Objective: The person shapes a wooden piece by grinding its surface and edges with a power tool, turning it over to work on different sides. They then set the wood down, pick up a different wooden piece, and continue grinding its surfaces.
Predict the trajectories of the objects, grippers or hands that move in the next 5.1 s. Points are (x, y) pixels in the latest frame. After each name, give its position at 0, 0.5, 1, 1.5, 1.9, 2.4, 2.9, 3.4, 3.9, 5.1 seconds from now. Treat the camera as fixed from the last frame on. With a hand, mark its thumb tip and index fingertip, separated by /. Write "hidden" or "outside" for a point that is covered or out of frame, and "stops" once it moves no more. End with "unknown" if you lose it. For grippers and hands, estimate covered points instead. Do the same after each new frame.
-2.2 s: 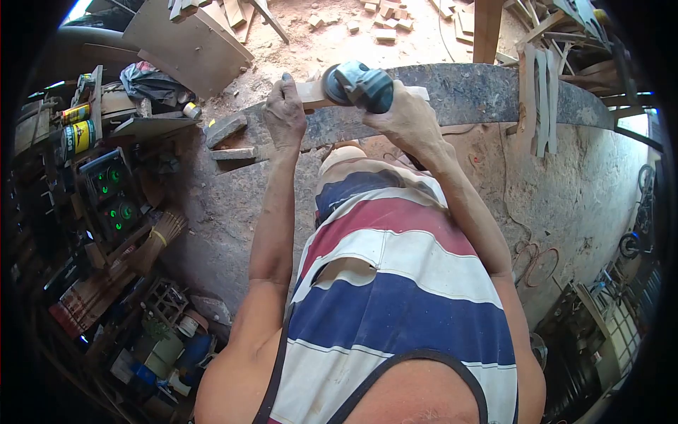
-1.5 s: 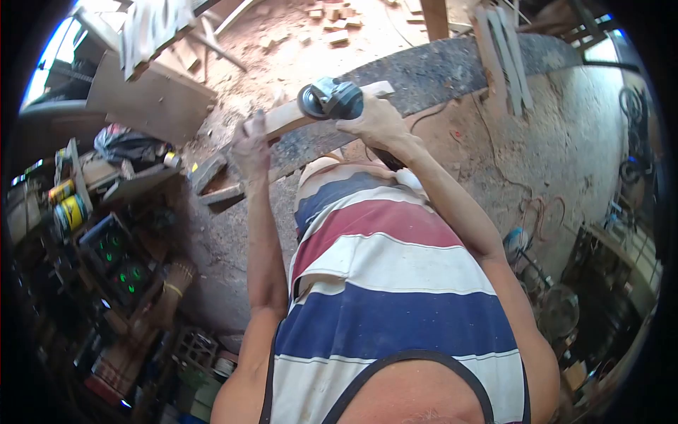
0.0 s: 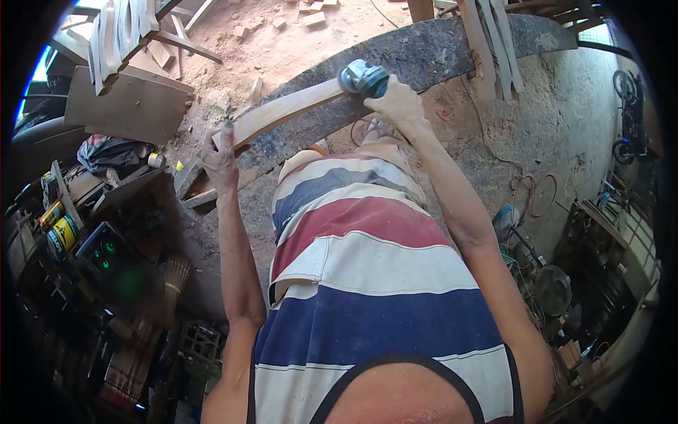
teal angle grinder: (375, 85) (446, 121) (387, 113) (343, 112) (421, 105) (455, 148) (442, 129) (370, 98) (318, 113) (324, 89)
curved wooden piece: (290, 106) (319, 140) (300, 121) (290, 128) (300, 107) (341, 73) (250, 79) (255, 121) (240, 123) (253, 102)
left hand: (229, 126)/(231, 127) (295, 184)/(277, 160) (249, 159)/(249, 156) (249, 160)/(249, 156) (269, 158)/(251, 138) (344, 87)/(324, 63) (213, 45)/(175, 50) (187, 138)/(180, 133) (195, 122)/(196, 128) (195, 91)/(190, 101)
right hand: (368, 103)/(391, 87) (432, 118)/(443, 119) (375, 125)/(387, 111) (336, 133)/(354, 113) (405, 113)/(421, 108) (442, 148)/(454, 148) (433, 135)/(441, 126) (359, 110)/(365, 108) (308, 132)/(316, 116) (317, 108)/(331, 99)

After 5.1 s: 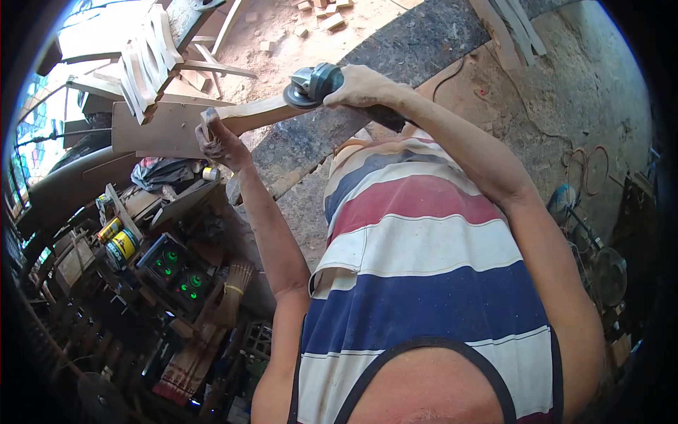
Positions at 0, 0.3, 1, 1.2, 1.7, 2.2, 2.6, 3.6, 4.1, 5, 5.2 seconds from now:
teal angle grinder: (335, 87) (359, 78) (317, 97) (327, 94) (357, 84) (342, 89) (335, 90) (314, 103) (303, 101) (284, 111) (289, 109)
curved wooden piece: (271, 111) (281, 107) (250, 119) (264, 118) (280, 113) (278, 115) (273, 120) (250, 123) (248, 126) (239, 135) (241, 134)
left hand: (217, 111)/(217, 119) (212, 119)/(214, 120) (217, 114)/(222, 128) (215, 118)/(220, 128) (209, 123)/(218, 126) (217, 123)/(222, 131) (218, 126)/(222, 132) (216, 121)/(220, 129) (206, 137)/(216, 126) (212, 139)/(214, 131) (218, 139)/(210, 134)
right hand: (330, 106)/(345, 95) (352, 93)/(369, 81) (304, 118)/(322, 110) (319, 114)/(333, 104) (353, 100)/(368, 88) (332, 107)/(348, 101) (325, 110)/(341, 97) (302, 120)/(316, 114) (293, 119)/(306, 114) (276, 131)/(289, 122) (278, 129)/(290, 119)

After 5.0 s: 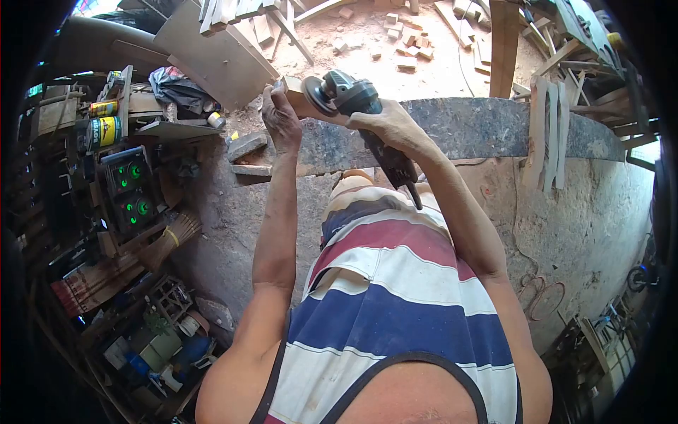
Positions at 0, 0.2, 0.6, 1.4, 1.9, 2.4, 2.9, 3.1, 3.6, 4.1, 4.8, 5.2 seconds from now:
teal angle grinder: (364, 114) (368, 115) (372, 120) (401, 127) (369, 119) (367, 129) (358, 128) (363, 121) (366, 121) (370, 121) (363, 116) (370, 114)
curved wooden piece: (305, 105) (306, 105) (309, 112) (331, 108) (308, 111) (306, 114) (297, 117) (306, 120) (307, 118) (314, 116) (308, 117) (320, 116)
left hand: (281, 91)/(284, 86) (284, 94)/(280, 85) (272, 96)/(269, 92) (278, 84)/(290, 85) (280, 94)/(288, 102) (273, 101)/(281, 102) (277, 108)/(282, 105) (275, 108)/(284, 108) (273, 103)/(287, 102) (277, 99)/(290, 104) (280, 99)/(291, 104) (284, 96)/(296, 103)
right hand: (351, 126)/(358, 125) (353, 125)/(360, 124) (368, 131)/(383, 129) (383, 137)/(393, 138) (355, 132)/(363, 128) (356, 140)/(365, 137) (349, 140)/(358, 134) (350, 135)/(359, 128) (353, 134)/(364, 127) (357, 134)/(366, 132) (352, 128)/(361, 129) (357, 125)/(367, 121)

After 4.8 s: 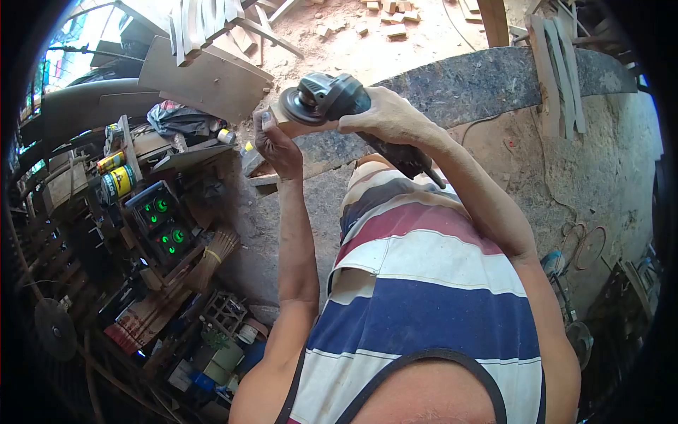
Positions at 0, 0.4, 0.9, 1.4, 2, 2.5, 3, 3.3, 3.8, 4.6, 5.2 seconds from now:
teal angle grinder: (352, 110) (360, 104) (386, 106) (362, 112) (381, 118) (365, 113) (373, 109) (381, 112) (376, 107) (503, 133) (480, 200)
curved wooden piece: (299, 125) (309, 122) (322, 116) (297, 119) (314, 120) (298, 114) (311, 119) (314, 116) (316, 118) (371, 165) (429, 96)
left hand: (264, 117)/(279, 117) (266, 114)/(281, 116) (263, 116)/(280, 115) (263, 113)/(280, 112) (261, 120)/(277, 117) (266, 101)/(280, 104) (263, 102)/(278, 105) (263, 112)/(277, 107) (264, 114)/(283, 110) (360, 165)/(370, 175) (436, 117)/(420, 92)
right hand: (343, 128)/(356, 123) (349, 121)/(361, 111) (377, 123)/(390, 119) (350, 130)/(362, 119) (371, 134)/(385, 128) (348, 129)/(360, 126) (362, 126)/(377, 124) (368, 127)/(378, 123) (363, 122)/(375, 117) (491, 133)/(496, 138) (471, 197)/(473, 202)

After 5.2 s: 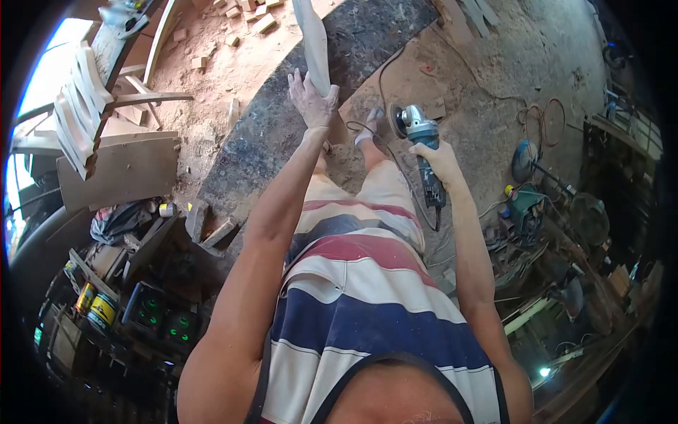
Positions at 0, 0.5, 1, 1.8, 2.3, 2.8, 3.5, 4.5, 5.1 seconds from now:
teal angle grinder: (425, 145) (406, 157) (391, 152) (395, 154) (394, 152) (392, 150) (390, 148) (386, 145) (394, 152)
curved wooden piece: (319, 70) (330, 81) (336, 96) (339, 99) (336, 101) (335, 100) (337, 102) (329, 98) (333, 104)
left hand: (337, 86)/(307, 71) (344, 53)/(311, 26) stops
right hand: (413, 148)/(419, 149) (399, 156)/(398, 162) (384, 153)/(385, 159) (388, 154)/(392, 162) (388, 156)/(390, 161) (385, 151)/(386, 156) (384, 150)/(385, 156) (380, 146)/(379, 150) (385, 153)/(386, 158)

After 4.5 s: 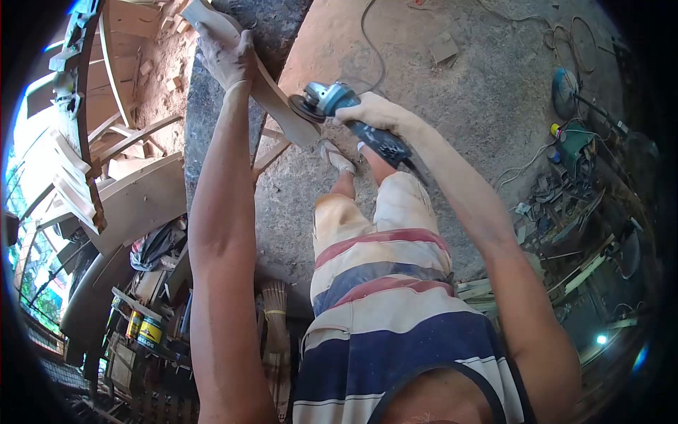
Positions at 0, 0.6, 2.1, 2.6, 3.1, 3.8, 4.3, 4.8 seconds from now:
teal angle grinder: (352, 114) (365, 121) (363, 124) (341, 110) (350, 119) (338, 113) (365, 127) (356, 121)
left hand: (249, 30)/(196, 25) (250, 30)/(198, 25) (242, 32)/(181, 22) (246, 32)/(191, 24) stops
right hand: (340, 120)/(347, 124) (350, 127)/(359, 131) (348, 127)/(360, 132) (327, 115)/(340, 120) (336, 126)/(344, 128) (324, 121)/(334, 123) (352, 133)/(361, 137) (343, 123)/(352, 129)

